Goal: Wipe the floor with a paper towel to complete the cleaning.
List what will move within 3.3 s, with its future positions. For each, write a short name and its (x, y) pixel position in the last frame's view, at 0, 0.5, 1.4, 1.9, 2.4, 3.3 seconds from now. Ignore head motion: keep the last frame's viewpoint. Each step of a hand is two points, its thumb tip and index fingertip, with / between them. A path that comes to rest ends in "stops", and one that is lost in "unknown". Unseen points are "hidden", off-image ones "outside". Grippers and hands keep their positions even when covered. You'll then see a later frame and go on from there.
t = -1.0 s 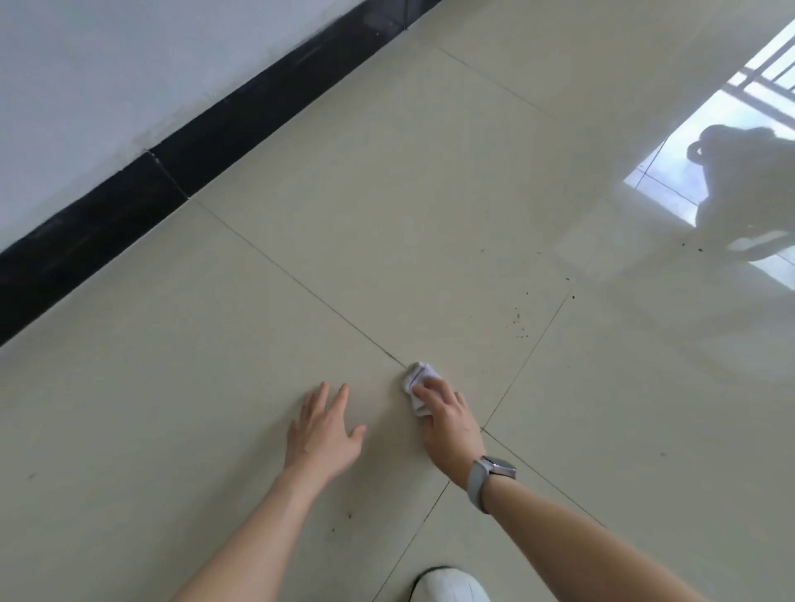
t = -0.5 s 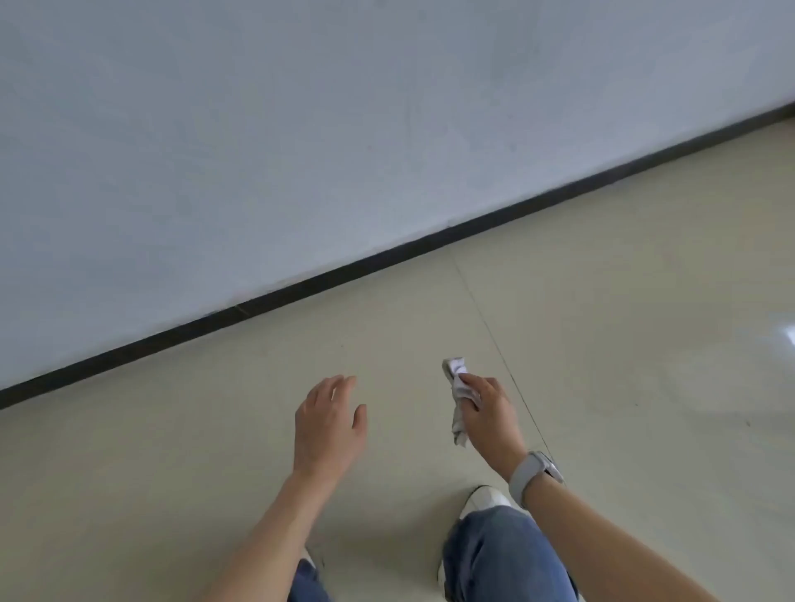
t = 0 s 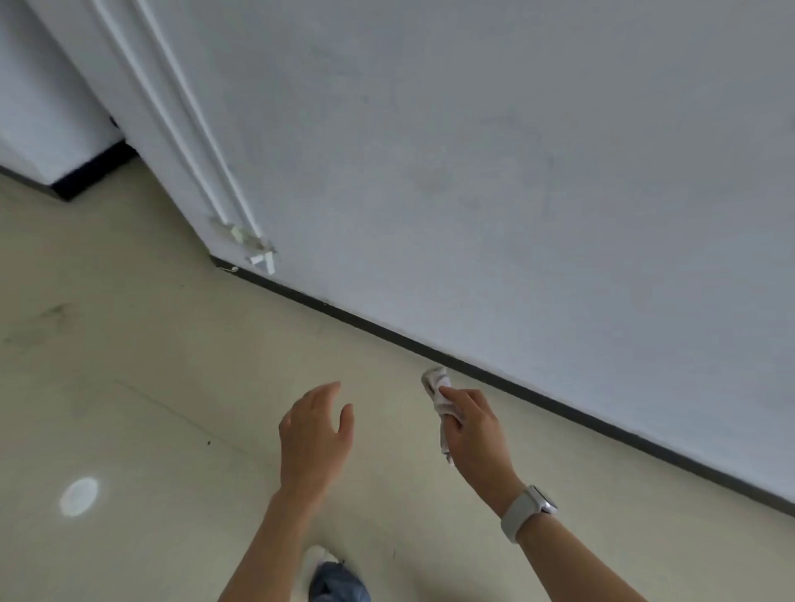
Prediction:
crumpled white paper towel: (442, 396) (45, 338) outside outside outside outside
left hand: (345, 404)/(337, 381) outside outside outside outside outside
right hand: (448, 410)/(439, 388) (52, 339)/(40, 332) outside outside outside outside

